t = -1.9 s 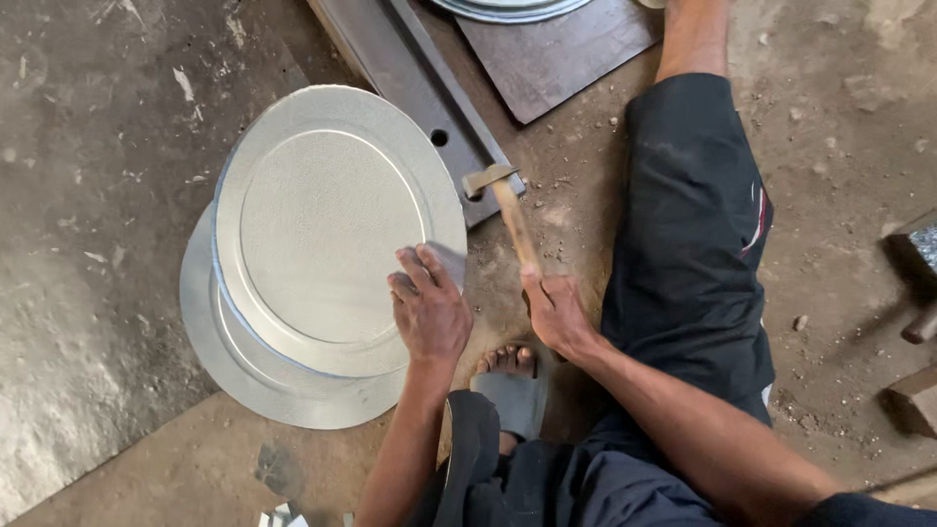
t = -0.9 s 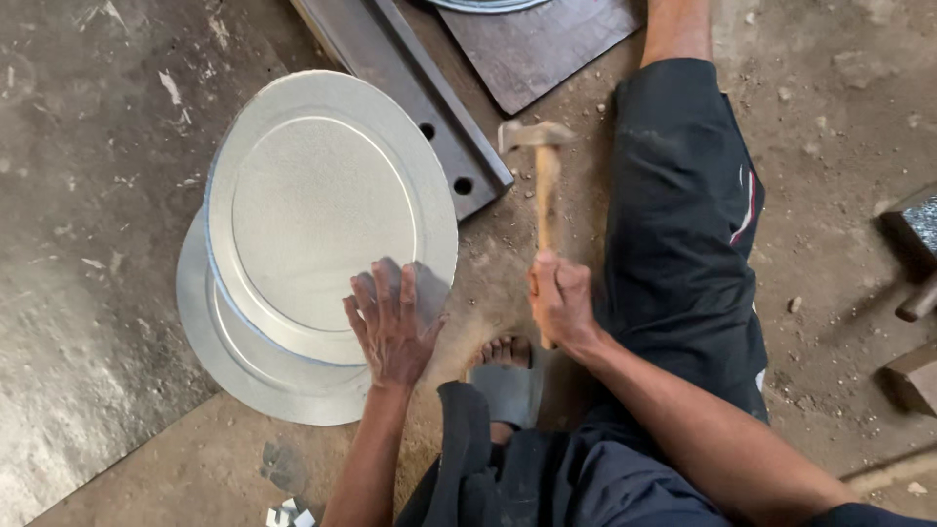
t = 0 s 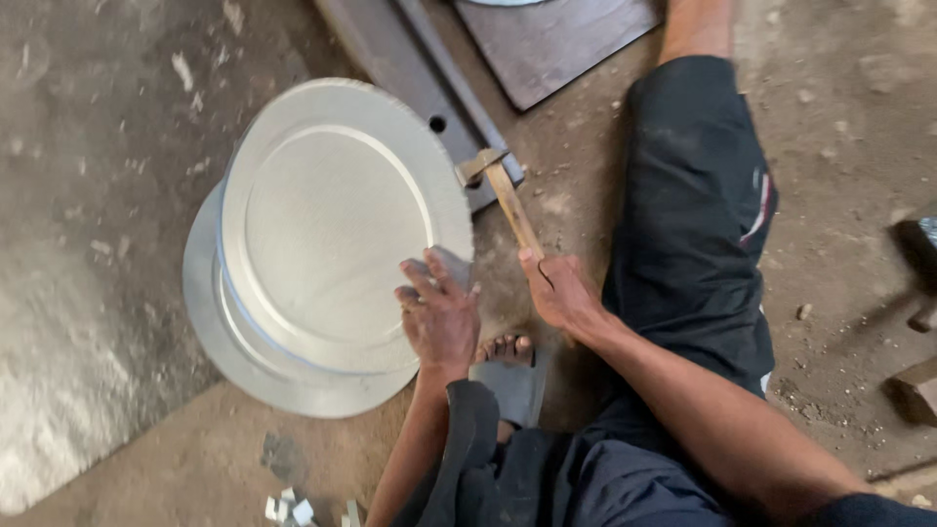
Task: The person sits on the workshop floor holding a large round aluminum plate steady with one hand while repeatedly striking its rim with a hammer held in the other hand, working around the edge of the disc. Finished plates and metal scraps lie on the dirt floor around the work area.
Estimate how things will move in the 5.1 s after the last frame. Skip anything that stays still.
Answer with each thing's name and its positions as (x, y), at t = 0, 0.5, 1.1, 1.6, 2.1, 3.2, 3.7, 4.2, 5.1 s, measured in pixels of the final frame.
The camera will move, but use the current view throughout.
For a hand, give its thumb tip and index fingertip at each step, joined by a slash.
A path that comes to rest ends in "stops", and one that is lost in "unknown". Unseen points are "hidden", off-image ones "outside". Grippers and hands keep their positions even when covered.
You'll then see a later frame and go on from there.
wooden-handled hammer: (514, 217) (517, 214) (547, 208) (542, 211) (527, 214) (508, 229) (520, 215) (541, 205) (517, 217)
left hand: (477, 291)/(424, 251) (474, 268)/(421, 229) (451, 324)/(416, 268) (442, 308)/(425, 262) (444, 289)/(422, 243) (444, 325)/(421, 275) (436, 304)/(430, 263) (449, 290)/(430, 246) (461, 266)/(427, 222)

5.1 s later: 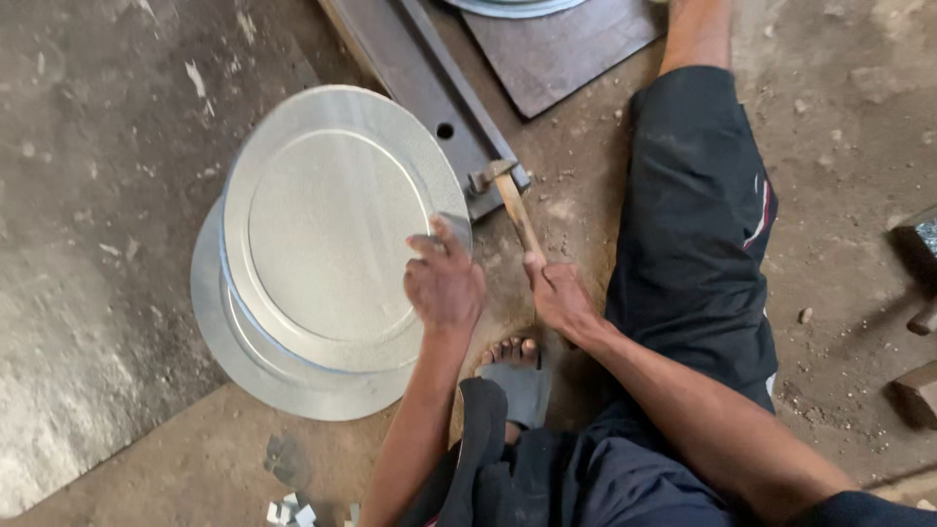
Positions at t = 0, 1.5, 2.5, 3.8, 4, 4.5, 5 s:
wooden-handled hammer: (521, 224) (520, 230) (609, 205) stops
round aluminum plate with bent rim: (347, 228) (345, 214) (82, 385) (7, 482) (171, 395) (290, 371) (270, 397)
round aluminum plate with dark marks: (278, 360) (278, 360) (278, 360) (406, 140) (496, 51) (387, 201) (363, 262)
left hand: (465, 272)/(432, 229) (473, 260)/(428, 216) (114, 457)/(103, 467) outside (210, 498)/(204, 495) (323, 468)/(332, 476) (378, 420)/(348, 410)
right hand: (529, 256)/(539, 291) (524, 258)/(528, 305) (507, 261)/(510, 247) (651, 117)/(649, 87) (758, 90)/(764, 68) (613, 197)/(625, 159) (545, 234)/(547, 238)

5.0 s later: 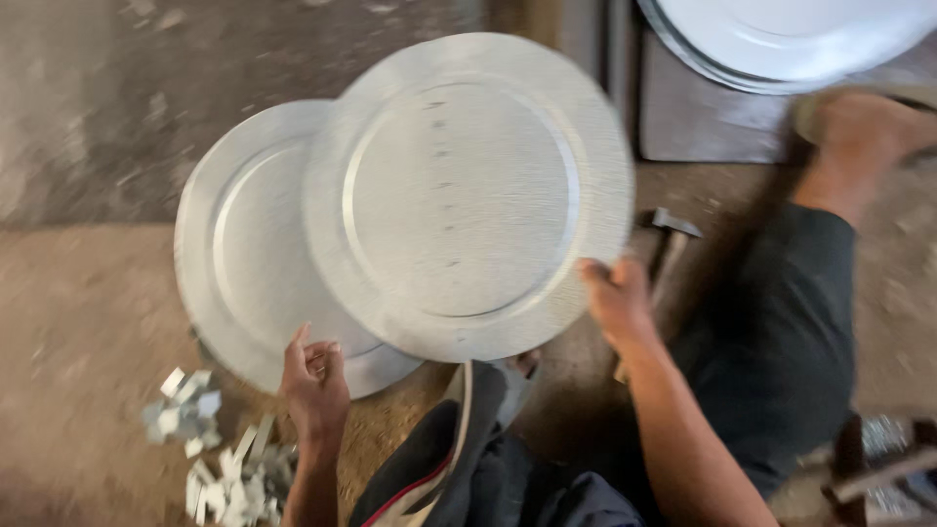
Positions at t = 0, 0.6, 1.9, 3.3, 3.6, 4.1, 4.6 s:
wooden-handled hammer: (662, 271) (662, 271) (662, 271) (649, 275) (646, 275) (644, 290) (607, 259)
round aluminum plate with dark marks: (468, 198) (485, 191) (430, 226) (488, 216) (503, 224) (494, 216) (499, 211)
left hand: (333, 346)/(305, 320) (513, 315)/(520, 252) (521, 351)/(527, 313) (499, 285)/(525, 239) (502, 283)/(533, 239) (506, 283)/(533, 247) (507, 283)/(535, 249)
right hand: (583, 262)/(580, 266) (701, 259)/(608, 233) (590, 234)/(517, 230) (621, 282)/(649, 286) (617, 283)/(646, 286) (617, 299)/(617, 314) (597, 305)/(592, 322)

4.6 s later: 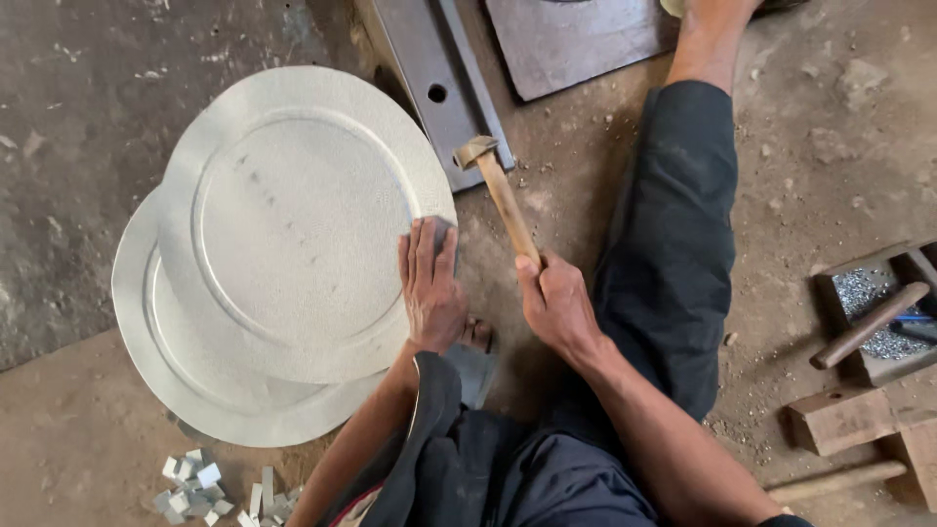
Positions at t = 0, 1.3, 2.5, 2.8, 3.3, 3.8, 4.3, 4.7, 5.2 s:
wooden-handled hammer: (511, 217) (564, 213) (501, 246) (495, 231) (508, 241) (559, 214) (551, 213) (509, 240) (550, 215)
left hand: (440, 271)/(450, 230) (443, 271)/(452, 232) (440, 288)/(451, 248) (437, 297)/(451, 260) (435, 306)/(451, 264) (439, 318)/(448, 277) (429, 323)/(444, 287) (432, 326)/(443, 290) (425, 330)/(438, 299)
right hand: (521, 263)/(527, 280) (544, 246)/(530, 278) (517, 261)/(519, 305) (516, 261)/(518, 293) (516, 267)/(515, 308) (541, 251)/(521, 292) (541, 266)/(526, 294) (520, 264)/(510, 302) (521, 271)/(518, 301)

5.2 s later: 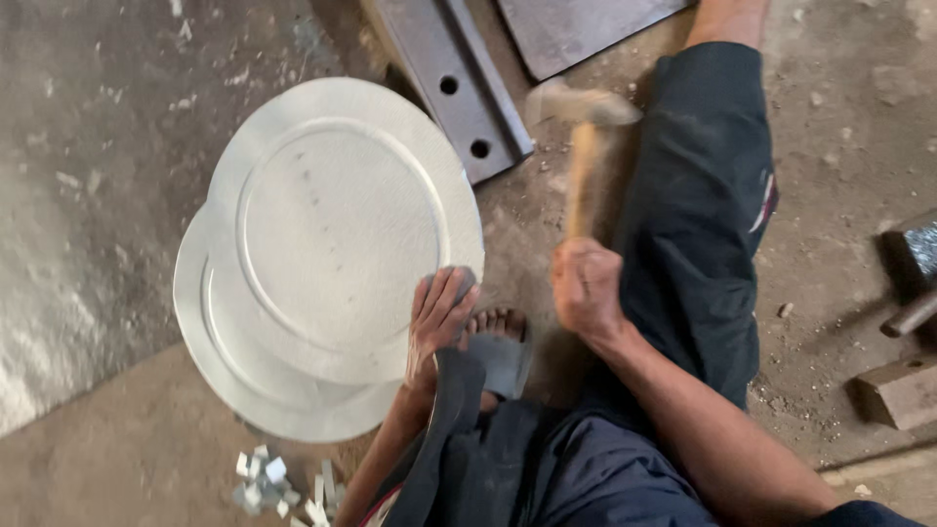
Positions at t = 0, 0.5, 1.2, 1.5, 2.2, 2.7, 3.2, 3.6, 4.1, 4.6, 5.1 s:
wooden-handled hammer: (583, 190) (570, 209) (525, 233) (525, 237) (522, 222) (519, 191) (515, 157) (532, 162) (581, 189) (560, 191) (584, 177)
left hand: (465, 318)/(475, 286) (468, 328)/(470, 296) (460, 334)/(470, 306) (454, 337)/(468, 305) (455, 333)/(450, 294) (416, 311)/(405, 317) (537, 371)/(552, 315) (528, 336)/(535, 276) (522, 229)/(468, 173) (482, 227)/(471, 178) (479, 234)/(470, 179)
right hand: (557, 251)/(556, 282) (567, 238)/(554, 282) (548, 251)/(541, 294) (543, 255)/(541, 299) (528, 237)/(535, 279) (501, 209)/(514, 230) (502, 187)/(516, 197) (523, 197)/(533, 210) (566, 243)/(587, 258) (567, 234)/(570, 260) (571, 226)/(574, 260)

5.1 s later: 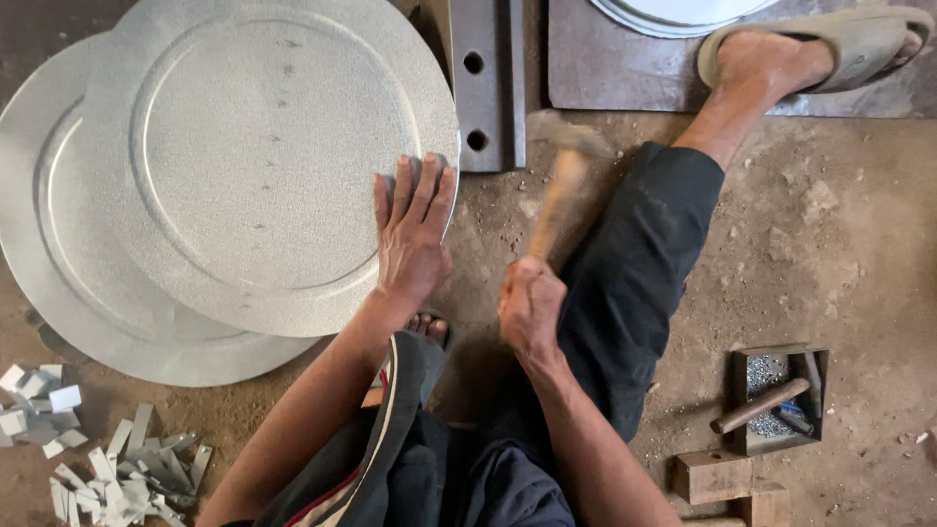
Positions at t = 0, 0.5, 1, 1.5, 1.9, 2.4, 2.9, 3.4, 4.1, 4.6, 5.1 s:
wooden-handled hammer: (549, 217) (566, 227) (526, 230) (523, 233) (556, 228) (512, 245) (509, 237) (538, 243) (509, 245) (497, 229) (526, 243)
left hand: (430, 225)/(448, 169) (436, 220)/(455, 167) (434, 234)/(454, 181) (434, 238)/(453, 186) (428, 251)/(453, 199) (417, 259)/(448, 209) (411, 272)/(441, 225) (409, 270)/(441, 219) (396, 281)/(435, 234) (391, 290)/(432, 240) (412, 301)/(430, 240)
right hand: (519, 256)/(508, 288) (551, 257)/(520, 280) (535, 263)/(513, 290) (534, 255)/(508, 289) (552, 262)/(522, 287) (535, 263)/(510, 293) (524, 262)/(502, 290) (533, 266)/(503, 292) (520, 260)/(493, 293) (516, 260)/(497, 290) (512, 264)/(489, 299)

